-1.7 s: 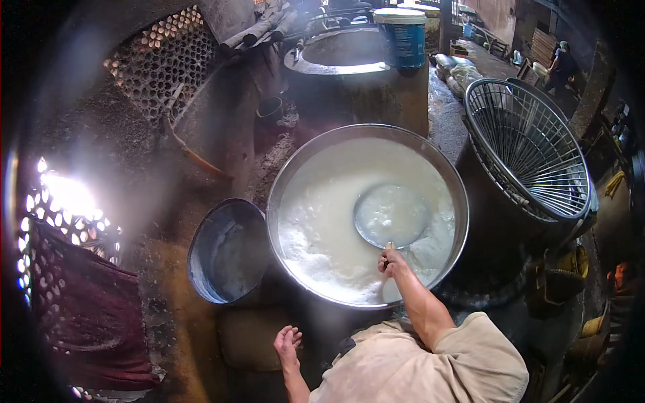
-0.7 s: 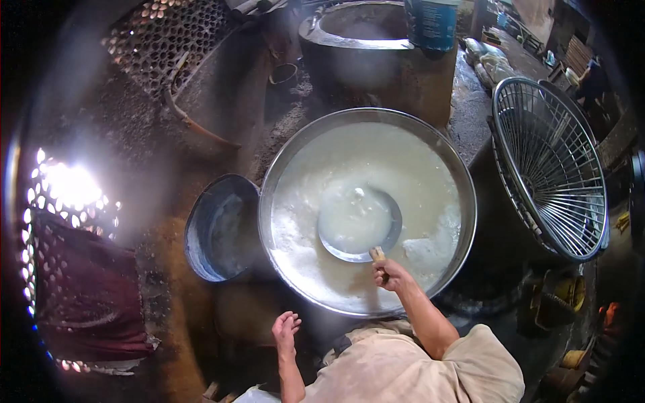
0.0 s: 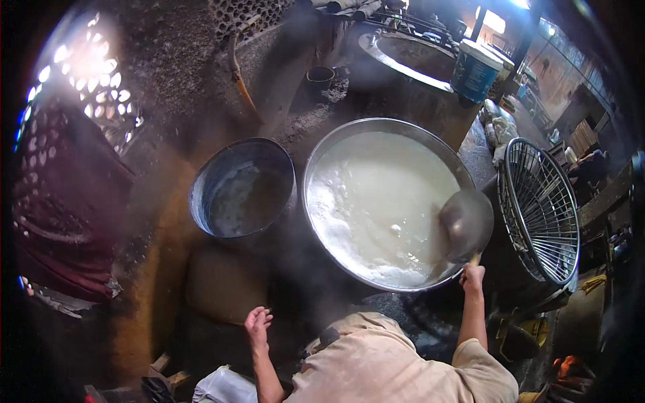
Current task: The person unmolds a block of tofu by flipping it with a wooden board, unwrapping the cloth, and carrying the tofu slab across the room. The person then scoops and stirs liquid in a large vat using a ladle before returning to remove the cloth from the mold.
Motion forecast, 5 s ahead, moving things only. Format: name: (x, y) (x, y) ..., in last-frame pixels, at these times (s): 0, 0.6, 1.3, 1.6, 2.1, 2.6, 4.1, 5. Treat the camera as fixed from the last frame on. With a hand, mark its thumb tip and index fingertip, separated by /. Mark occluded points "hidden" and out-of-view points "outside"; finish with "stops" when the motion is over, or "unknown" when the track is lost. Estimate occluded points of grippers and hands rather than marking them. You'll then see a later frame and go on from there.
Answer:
metal ladle with wooden handle: (467, 226) (342, 91) (257, 179) (271, 200) (238, 198) (284, 169) (391, 182) (369, 248)
left hand: (262, 310)/(263, 306) (229, 326)/(230, 324) (214, 329)/(215, 330) (208, 328)/(211, 331) (212, 329)/(212, 329) (222, 324)/(223, 321) (293, 336)/(291, 334) (278, 335)/(278, 331)
right hand: (467, 260)/(467, 263) (332, 163)/(337, 164) (283, 192)/(287, 189) (281, 215)/(284, 218) (252, 231)/(252, 232) (305, 207)/(310, 208) (391, 214)/(396, 215) (380, 279)/(384, 281)

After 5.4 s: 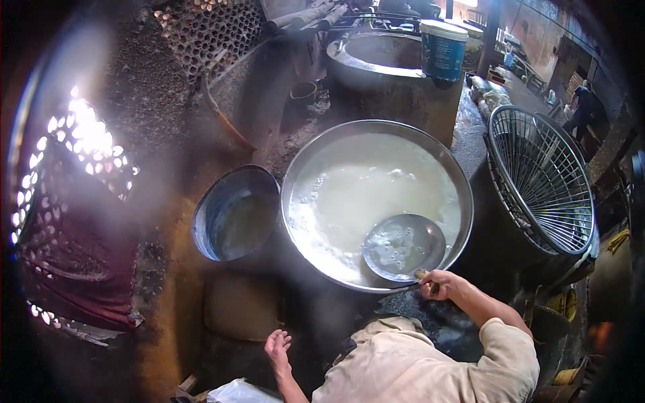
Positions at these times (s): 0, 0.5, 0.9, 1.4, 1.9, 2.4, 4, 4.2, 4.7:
metal ladle with wooden handle: (404, 248) (422, 206) (397, 181) (353, 182) (345, 208) (374, 224) (367, 184) (358, 186) (352, 205)
left hand: (279, 332)/(280, 329) (282, 316)/(283, 313) (278, 330)/(279, 328) (277, 335)/(277, 333) (266, 343)/(267, 340) (269, 335)/(270, 331) (283, 330)/(284, 329) (281, 332)/(282, 330) (269, 342)/(270, 340)
right hand: (419, 278)/(424, 279) (430, 240)/(434, 240) (397, 216)/(401, 217) (348, 215)/(351, 214) (338, 238)/(342, 239) (363, 255)/(368, 256) (369, 206)/(367, 213) (354, 218)/(359, 217) (346, 238)/(350, 238)

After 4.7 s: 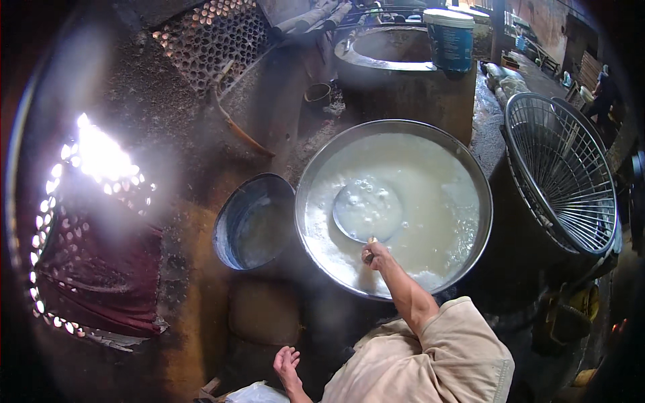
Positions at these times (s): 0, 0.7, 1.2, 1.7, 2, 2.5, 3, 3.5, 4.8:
metal ladle with wooden handle: (368, 211) (400, 227) (407, 208) (393, 191) (376, 195) (388, 229) (434, 230) (440, 190) (358, 206)
left hand: (286, 349)/(287, 346) (291, 339)/(294, 336) (297, 330)/(299, 327) (297, 333)/(299, 331) (294, 336)/(296, 333) (296, 332)/(297, 327) (300, 326)/(302, 323) (299, 323)/(300, 320) (282, 349)/(284, 346)
right hand: (363, 244)/(366, 244) (388, 261)/(392, 261) (392, 241)/(395, 242) (376, 218)/(379, 217) (367, 221)/(370, 222) (395, 259)/(400, 259) (437, 267)/(440, 267) (437, 223)/(439, 224) (349, 237)/(353, 237)

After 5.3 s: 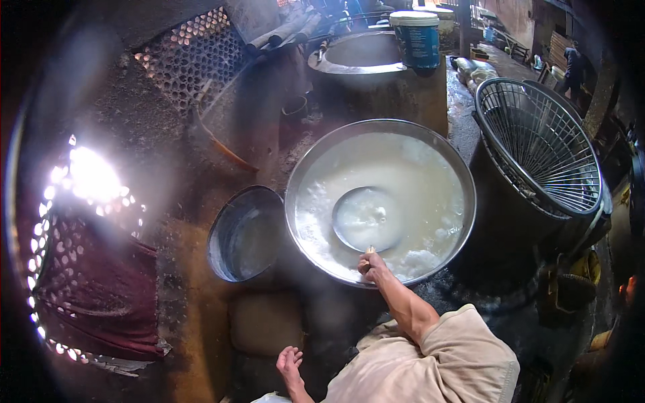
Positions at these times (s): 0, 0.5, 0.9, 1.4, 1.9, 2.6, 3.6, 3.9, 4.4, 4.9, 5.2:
metal ladle with wooden handle: (368, 220) (393, 207) (390, 185) (365, 186) (368, 213) (429, 208) (376, 170) (357, 184) (356, 212) (382, 215) (397, 204)
left hand: (289, 349)/(291, 346) (297, 338)/(299, 335) (298, 333)/(300, 331) (298, 333)/(299, 330) (301, 335)/(303, 332) (309, 329)/(310, 325) (299, 337)/(301, 336) (295, 342)/(297, 340) (289, 348)/(290, 346) (294, 344)/(296, 342) (298, 338)/(300, 335)
right hand: (359, 253)/(365, 254) (382, 238)/(387, 238) (381, 212)/(384, 212) (360, 208)/(362, 208) (380, 234)/(385, 234) (443, 239)/(447, 239) (375, 197)/(379, 198) (350, 211)/(355, 212) (346, 241)/(350, 242) (369, 245)/(374, 248) (382, 233)/(387, 234)

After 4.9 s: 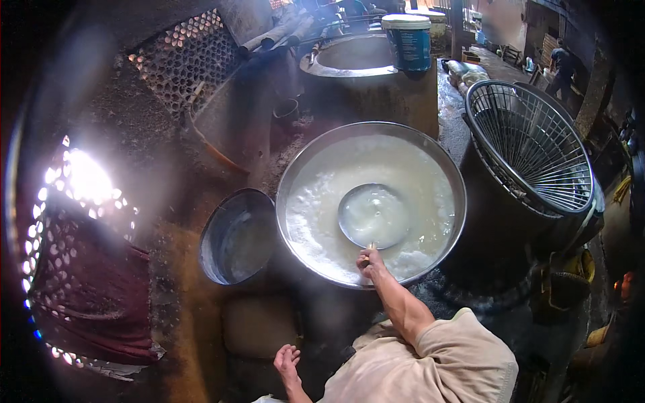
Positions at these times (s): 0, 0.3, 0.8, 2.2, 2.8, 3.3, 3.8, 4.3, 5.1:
metal ladle with wooden handle: (374, 217) (388, 206) (385, 185) (436, 193) (321, 157) (291, 260) (312, 269) hidden hidden
left hand: (288, 346)/(289, 343) (292, 339)/(293, 337) (294, 331)/(295, 329) (302, 336)/(303, 332) (302, 325)/(303, 322) (324, 375)/(322, 374) (311, 391)/(308, 392) outside outside
right hand: (361, 247)/(365, 249) (374, 235)/(378, 236) (375, 210)/(379, 210) (455, 215)/(455, 220) (389, 171)/(381, 152) (310, 227)/(297, 233) (309, 238)/(297, 239) (241, 386)/(237, 388) outside

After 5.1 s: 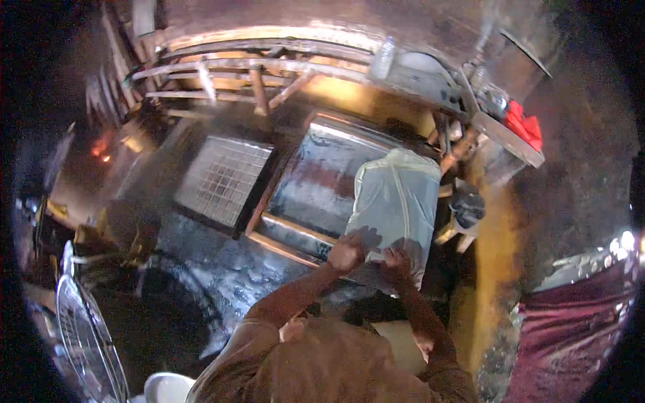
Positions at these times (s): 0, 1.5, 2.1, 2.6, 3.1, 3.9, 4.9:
white cloth: (395, 210) (422, 230) (486, 279) (418, 133) (205, 144) (217, 169) hidden
wooden-framed mold tray: (338, 196) (338, 196) (338, 196) (338, 196) (338, 196) (360, 215) (242, 167)
left hand: (364, 249)/(375, 235) (423, 207)/(423, 193) (531, 265)/(530, 258) unknown
right hand: (376, 259)/(384, 250) (426, 309)/(438, 308) (466, 314)/(491, 309) (438, 292)/(464, 286) (215, 171)/(216, 144) (451, 294)/(455, 297) (326, 179)/(331, 179)

